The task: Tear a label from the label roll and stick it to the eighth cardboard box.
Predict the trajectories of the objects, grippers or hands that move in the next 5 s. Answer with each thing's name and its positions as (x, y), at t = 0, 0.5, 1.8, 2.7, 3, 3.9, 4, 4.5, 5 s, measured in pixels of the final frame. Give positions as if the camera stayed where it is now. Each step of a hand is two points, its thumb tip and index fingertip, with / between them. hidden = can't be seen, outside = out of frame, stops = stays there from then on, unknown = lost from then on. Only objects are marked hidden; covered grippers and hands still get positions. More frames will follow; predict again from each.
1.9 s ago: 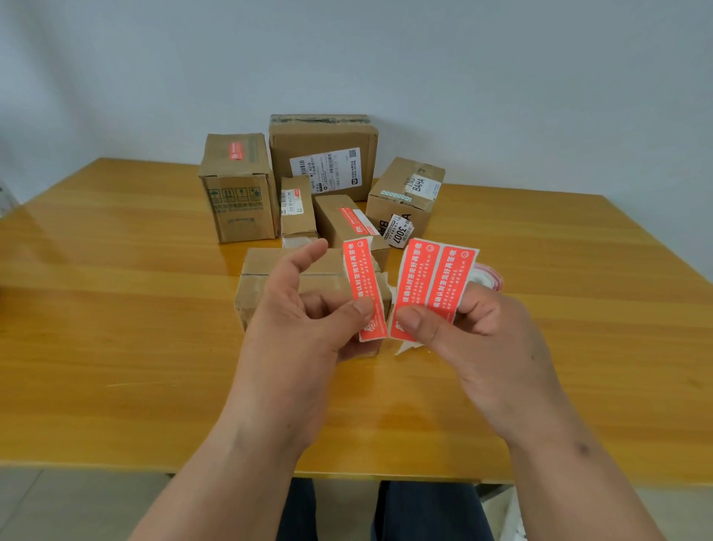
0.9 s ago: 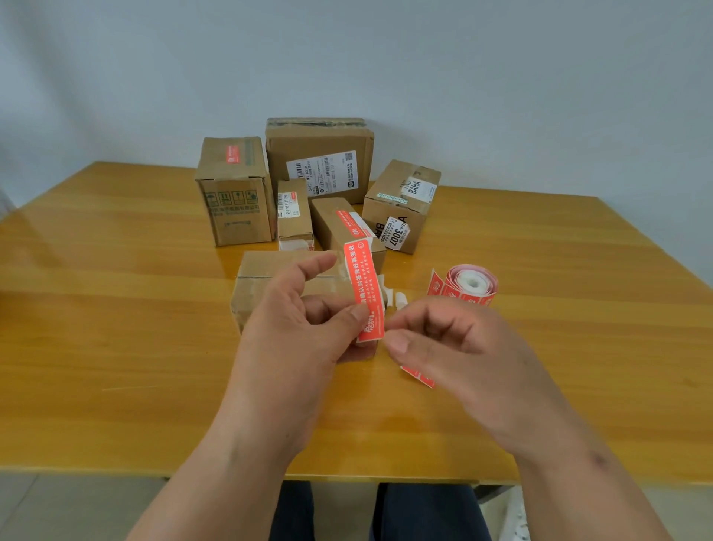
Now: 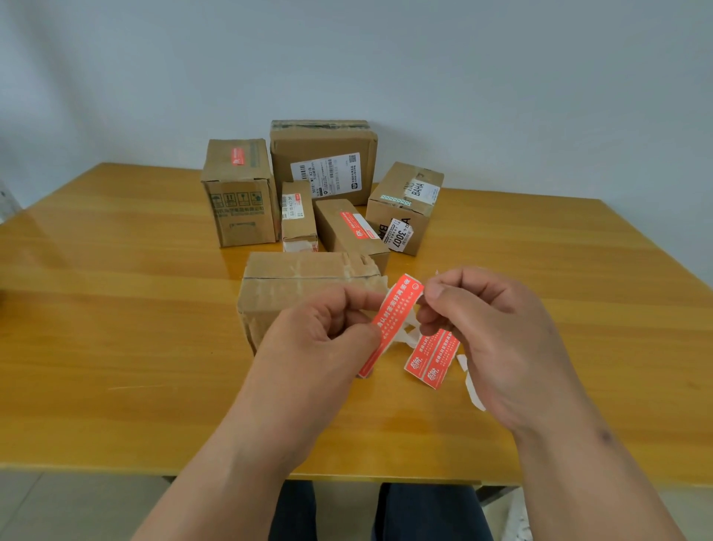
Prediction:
red label: (391, 320) (404, 317) (348, 296) (375, 315) (382, 320) (348, 304) (335, 289) (315, 258) (304, 255)
white backing paper strip: hidden hidden (461, 314) (424, 365) stops
left hand: (384, 322)/(411, 304) (411, 311)/(391, 324) (323, 278)/(344, 297) (408, 323)/(395, 323) (428, 343)/(401, 321) (322, 296)/(330, 261) (308, 278)/(315, 247) (317, 247)/(303, 258) (297, 245)/(306, 251)
right hand: (420, 283)/(409, 305) (418, 306)/(408, 323) (481, 310)/(481, 330) (376, 295)/(393, 327) (407, 313)/(406, 337) (377, 296)/(368, 303) (369, 283)/(360, 286) (315, 247)/(331, 258) (318, 241)/(332, 255)

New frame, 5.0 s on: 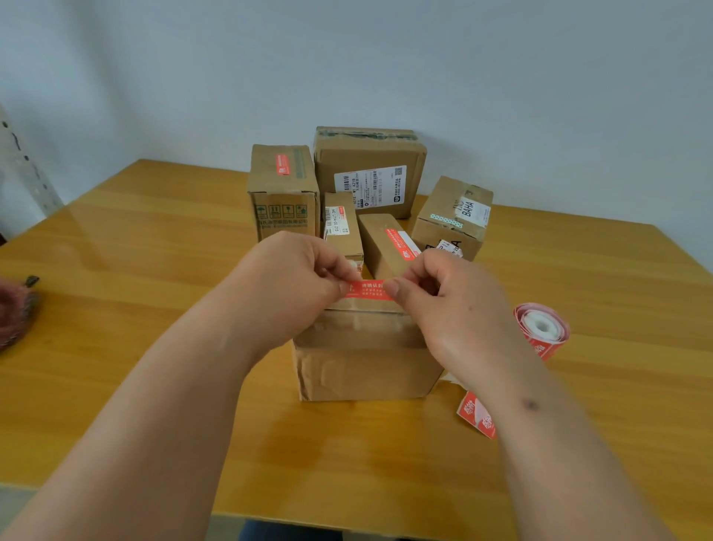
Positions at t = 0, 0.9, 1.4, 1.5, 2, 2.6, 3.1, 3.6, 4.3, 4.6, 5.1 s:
red label: (368, 290) (371, 305) (366, 297) (366, 298) (371, 307) (370, 307) (369, 302) (365, 306) stops
left hand: (360, 278)/(371, 286) (361, 286)/(356, 291) (355, 276)/(350, 285) (352, 277)/(354, 286) (353, 288)/(353, 292) (356, 290)/(358, 273) (337, 279)/(336, 279) (365, 270)/(329, 268) (326, 292)/(327, 263) (312, 285)/(322, 260) (343, 296)/(321, 254)
right hand: (383, 275)/(398, 293) (387, 288)/(390, 291) (387, 283)/(387, 289) (390, 283)/(386, 289) (397, 288)/(390, 291) (397, 287)/(393, 289) (409, 280)/(401, 279) (383, 274)/(397, 282) (398, 297)/(402, 275) (412, 287)/(407, 273) (383, 302)/(399, 279)

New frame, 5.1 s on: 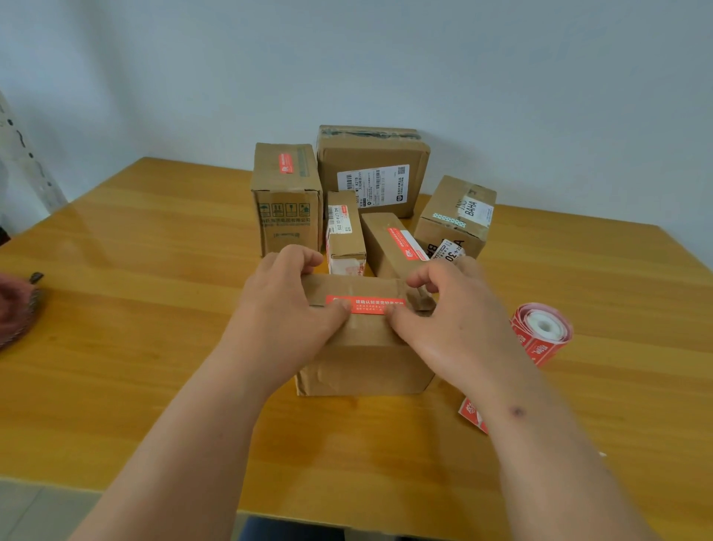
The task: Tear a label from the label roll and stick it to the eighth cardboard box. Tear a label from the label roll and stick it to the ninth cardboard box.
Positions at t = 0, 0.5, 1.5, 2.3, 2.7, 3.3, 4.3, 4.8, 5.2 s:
plain taped cardboard box: (364, 339) (361, 339) (246, 287) (270, 279) (243, 257) (250, 254) stops
red label: (469, 412) (469, 412) (469, 412) (469, 412) (469, 412) (469, 412) (509, 386) (524, 368) (509, 384)
red label: (493, 407) (493, 407) (493, 407) (493, 407) (493, 407) (493, 407) (520, 387) (538, 367) (523, 385)
white backing paper strip: (479, 402) (479, 402) (479, 402) (479, 402) (479, 402) (479, 402) (450, 388) hidden hidden
left hand: (346, 294)/(324, 252) (359, 295)/(320, 245) (250, 279)/(183, 218) (192, 260)/(193, 228) (213, 258)/(193, 223) (265, 256)/(236, 231) (460, 384)/(472, 372) (506, 353)/(517, 347) (496, 349)/(500, 353)
right hand: (386, 301)/(402, 278) (367, 297)/(400, 270) (280, 276)/(285, 222) (336, 271)/(327, 237) (292, 303)/(284, 237) (437, 291)/(428, 270) (485, 392)/(508, 379) (479, 384)/(503, 339) (498, 344)/(499, 356)

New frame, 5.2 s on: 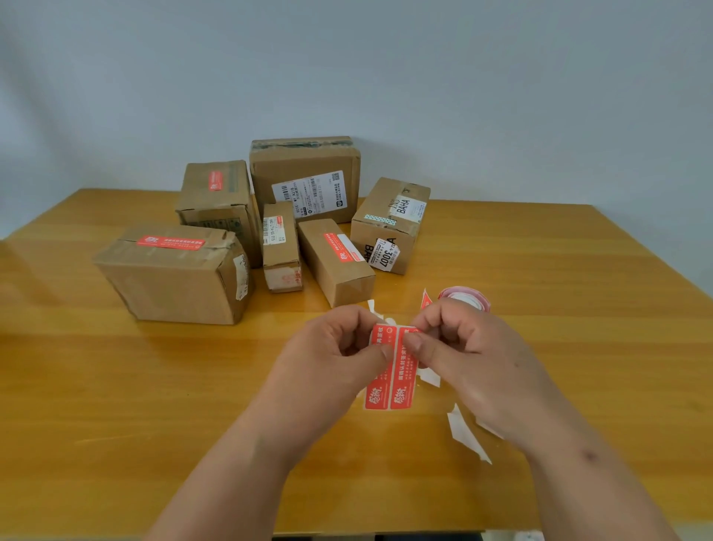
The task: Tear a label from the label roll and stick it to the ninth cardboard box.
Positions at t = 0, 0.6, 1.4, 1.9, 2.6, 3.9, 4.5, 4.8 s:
red label: (380, 368) (364, 399) (365, 414) (370, 408) (368, 397) (373, 360) (369, 351) (361, 342)
red label: (405, 368) (386, 399) (388, 416) (398, 405) (394, 397) (399, 369) (399, 357) (388, 343)
left hand: (398, 337)/(402, 341) (388, 334)/(388, 362) (391, 341)/(386, 374) (391, 336)/(390, 369) (384, 332)/(387, 361) (382, 330)/(382, 349) (383, 336)/(381, 343) (374, 327)/(374, 337)
right hand: (400, 333)/(402, 343) (386, 349)/(395, 359) (383, 361)/(400, 374) (385, 369)/(388, 334) (379, 361)/(406, 377) (379, 359)/(411, 371) (379, 359)/(378, 359) (372, 364)/(389, 378)

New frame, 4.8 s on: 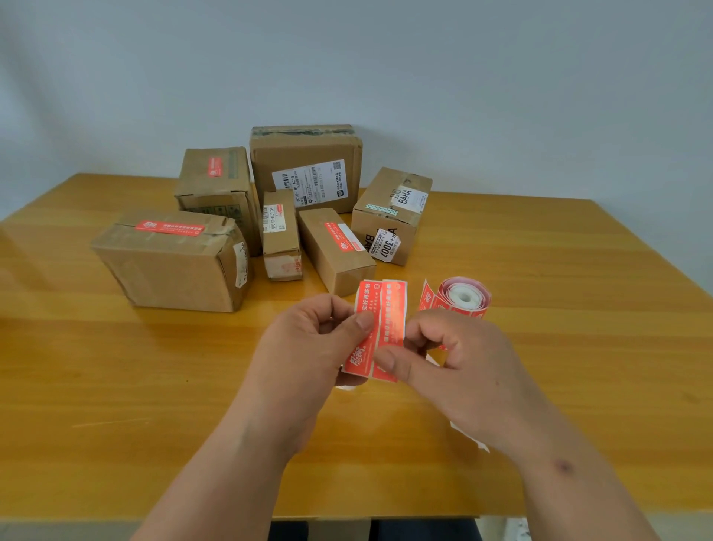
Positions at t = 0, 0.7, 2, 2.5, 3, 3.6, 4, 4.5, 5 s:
red label: (363, 328) (373, 329) (373, 322) (367, 318) (391, 366) (387, 371) stops
red label: (391, 329) (408, 341) (415, 339) (420, 335) (426, 328) (416, 341) (387, 370) (388, 384) (391, 379)
left hand: (375, 314)/(375, 325) (391, 329)/(399, 323) (387, 331)/(387, 339) (377, 327)/(377, 333) (389, 346)/(384, 357) (412, 315)/(421, 315) (403, 332)/(407, 337) (414, 351)/(404, 345) (408, 343)/(417, 348)
right hand: (374, 351)/(391, 364) (381, 353)/(379, 346) (387, 357)/(385, 344) (395, 351)/(397, 351) (402, 349)/(409, 351) (397, 369)/(401, 371) (409, 330)/(404, 348) (427, 344)/(413, 362) (428, 352)/(416, 363)

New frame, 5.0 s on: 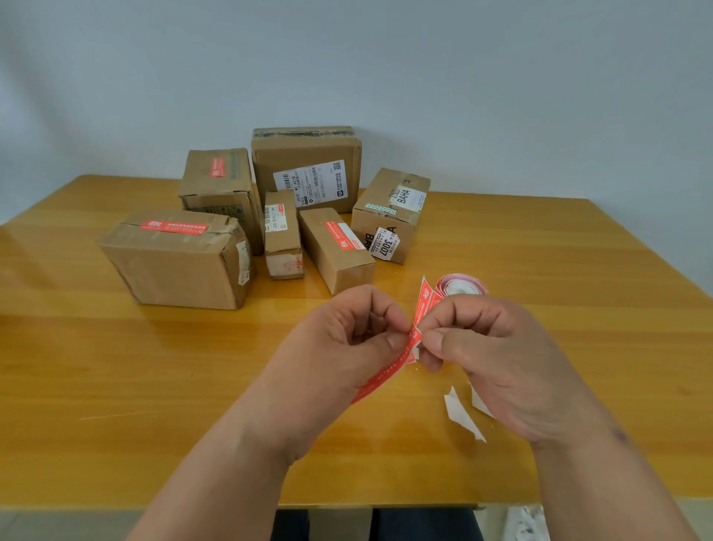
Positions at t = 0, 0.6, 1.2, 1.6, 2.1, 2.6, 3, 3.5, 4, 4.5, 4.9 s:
red label: (390, 368) (400, 359) (373, 309) (390, 317) (410, 333) (406, 326) (404, 303) (395, 215) (434, 169) (458, 132) (405, 130)
cardboard box with BAHA label: (391, 215) (391, 215) (391, 215) (391, 215) (391, 215) (391, 215) (391, 215) (391, 215) (391, 215) (399, 178) (338, 200)
white backing paper strip: hidden hidden (428, 342) (432, 351) (425, 311) (400, 285) stops
left hand: (407, 334)/(415, 339) (435, 333)/(428, 334) (331, 288)/(347, 302) (360, 311)/(384, 327) (386, 334)/(399, 340) (399, 322)/(406, 302) (402, 293)/(408, 264) (376, 222)/(381, 205) (384, 180)/(364, 170) (386, 148)/(368, 121) (286, 165)/(271, 133)
right hand: (425, 343)/(414, 353) (402, 332)/(408, 352) (449, 347)/(461, 362) (450, 337)/(441, 347) (435, 294)/(441, 328) (430, 268)/(411, 305) (417, 292)/(416, 284) (411, 202)/(396, 200) (437, 187)/(444, 169) (457, 153)/(474, 131) (414, 175)/(439, 123)

